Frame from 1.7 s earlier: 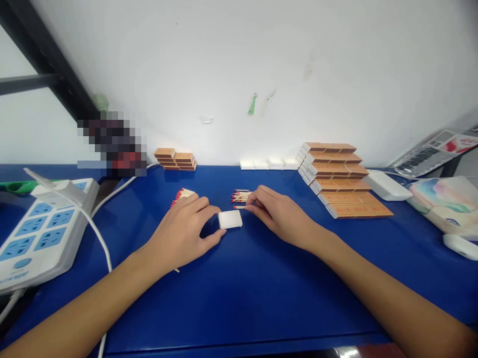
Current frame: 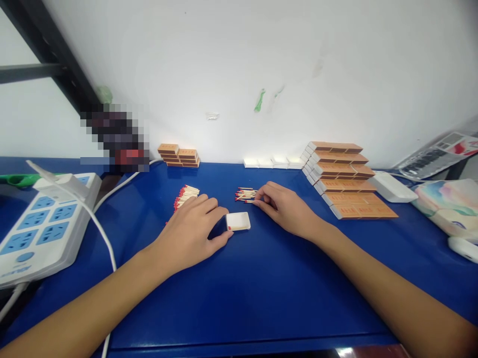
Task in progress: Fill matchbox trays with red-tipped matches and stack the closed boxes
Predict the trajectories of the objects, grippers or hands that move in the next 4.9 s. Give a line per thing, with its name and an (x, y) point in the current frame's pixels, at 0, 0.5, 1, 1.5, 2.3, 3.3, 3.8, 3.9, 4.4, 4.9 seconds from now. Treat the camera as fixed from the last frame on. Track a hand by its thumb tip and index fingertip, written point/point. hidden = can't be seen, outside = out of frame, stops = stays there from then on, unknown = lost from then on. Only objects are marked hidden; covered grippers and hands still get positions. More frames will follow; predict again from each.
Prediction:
red-tipped match: (252, 202) (253, 206) (242, 220) (238, 224) hidden hidden hidden hidden hidden hidden
red-tipped match: hidden hidden hidden hidden hidden (249, 204) (252, 201) (254, 196) (250, 204) (238, 221)
right hand: (256, 201)/(258, 203) (257, 204)/(260, 208) (248, 217)/(252, 221) (246, 223)/(248, 223) (254, 202)/(255, 204) (255, 202)/(256, 205) (258, 199)/(260, 201) (262, 194)/(264, 196) (257, 202)/(258, 205) (248, 220)/(246, 222)

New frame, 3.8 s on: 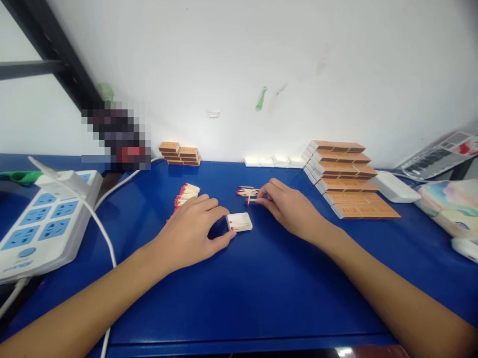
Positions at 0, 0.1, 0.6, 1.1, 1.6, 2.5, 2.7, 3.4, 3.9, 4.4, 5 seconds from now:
red-tipped match: (252, 200) (254, 194) (251, 202) (238, 219) hidden hidden hidden hidden hidden hidden hidden
red-tipped match: hidden hidden hidden hidden hidden hidden (248, 196) (247, 201) (237, 221) hidden hidden
right hand: (259, 198)/(261, 200) (263, 193)/(265, 195) (258, 200)/(259, 203) (248, 218)/(246, 220) (264, 199)/(268, 201) (251, 199)/(252, 200) (251, 199)/(252, 197) (252, 199)/(254, 202) (244, 216)/(244, 218) (257, 199)/(254, 198) (256, 199)/(247, 196)

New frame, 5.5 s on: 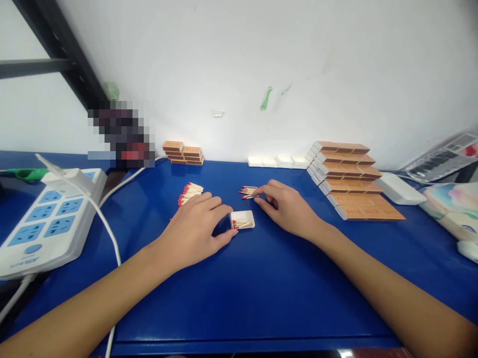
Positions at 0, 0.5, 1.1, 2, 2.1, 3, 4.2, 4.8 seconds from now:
red-tipped match: (249, 197) (254, 202) (252, 202) (243, 218) (243, 218) hidden hidden hidden
right hand: (258, 199)/(252, 198) (257, 201)/(264, 206) (258, 201)/(260, 204) (250, 217)/(250, 219) (250, 217)/(249, 219) (256, 196)/(255, 194) (253, 204)/(249, 203) (254, 197)/(247, 193)

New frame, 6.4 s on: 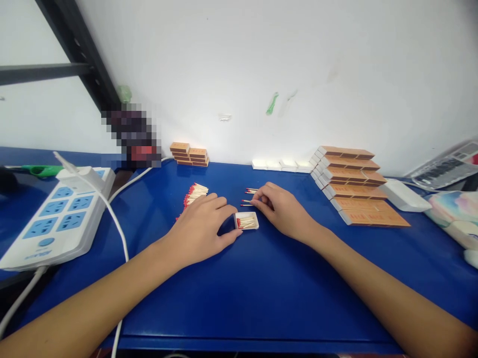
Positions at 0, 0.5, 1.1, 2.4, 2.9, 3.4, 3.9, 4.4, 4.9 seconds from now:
red-tipped match: (249, 205) (247, 206) (242, 196) (247, 203) (244, 214) hidden hidden hidden hidden
red-tipped match: hidden hidden hidden hidden hidden hidden (256, 192) (253, 198) (244, 215)
right hand: (255, 200)/(257, 204) (252, 204)/(253, 207) (250, 201)/(244, 198) (252, 199)/(254, 204) (253, 208)/(253, 211) (259, 196)/(259, 197) (262, 194)/(261, 193) (260, 197)/(260, 200) (254, 214)/(254, 216)

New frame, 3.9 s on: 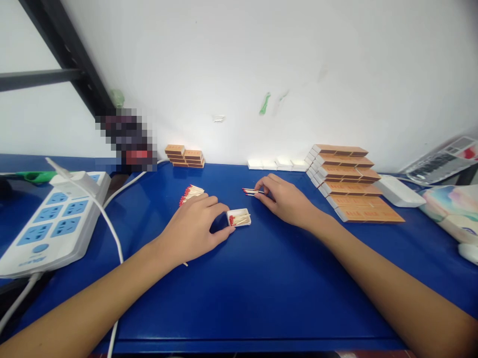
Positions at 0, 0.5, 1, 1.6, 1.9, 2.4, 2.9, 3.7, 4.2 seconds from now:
red-tipped match: (252, 192) (248, 198) (239, 215) (238, 215) hidden hidden hidden hidden hidden
red-tipped match: hidden hidden hidden hidden hidden (252, 191) (251, 195) (250, 199) (240, 215)
right hand: (258, 194)/(257, 193) (255, 197)/(255, 200) (249, 214)/(249, 216) (247, 215)/(244, 217) (247, 217)/(244, 220) (260, 196)/(255, 195) (255, 195)/(255, 197) (252, 197)/(255, 201) (247, 203)/(246, 208)

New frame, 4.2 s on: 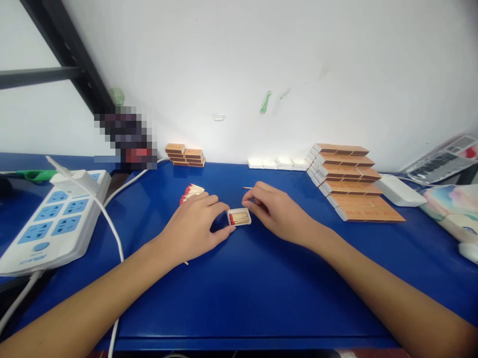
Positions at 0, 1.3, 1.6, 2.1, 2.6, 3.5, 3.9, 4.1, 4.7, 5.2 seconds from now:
white matchbox tray: (239, 217) (239, 216) (239, 214) (227, 196) (190, 164) (196, 170) (181, 275) (190, 273) (187, 266) (186, 262)
large pile of red-tipped matches: (192, 194) (192, 194) (192, 194) (192, 194) (185, 220) (189, 211) stops
red-tipped match: (249, 187) (248, 190) (241, 209) hidden hidden hidden hidden hidden hidden hidden
red-tipped match: hidden hidden hidden hidden hidden hidden hidden hidden (191, 237) (203, 228)
left hand: (231, 225)/(228, 216) (231, 225)/(229, 214) (232, 223)/(228, 213) (222, 205)/(216, 194) (187, 174)/(178, 169) (191, 181)/(183, 176) (161, 289)/(166, 268) (177, 288)/(179, 269) (176, 282)/(176, 262) (178, 280)/(175, 260)
right hand: (247, 201)/(246, 207) (251, 188)/(254, 192) (245, 208)/(246, 212) (244, 204)/(244, 206) (157, 265)/(171, 228) (194, 240)/(199, 232) (206, 230)/(206, 231) (197, 235)/(200, 234) (200, 236)/(203, 235) (210, 226)/(214, 225)

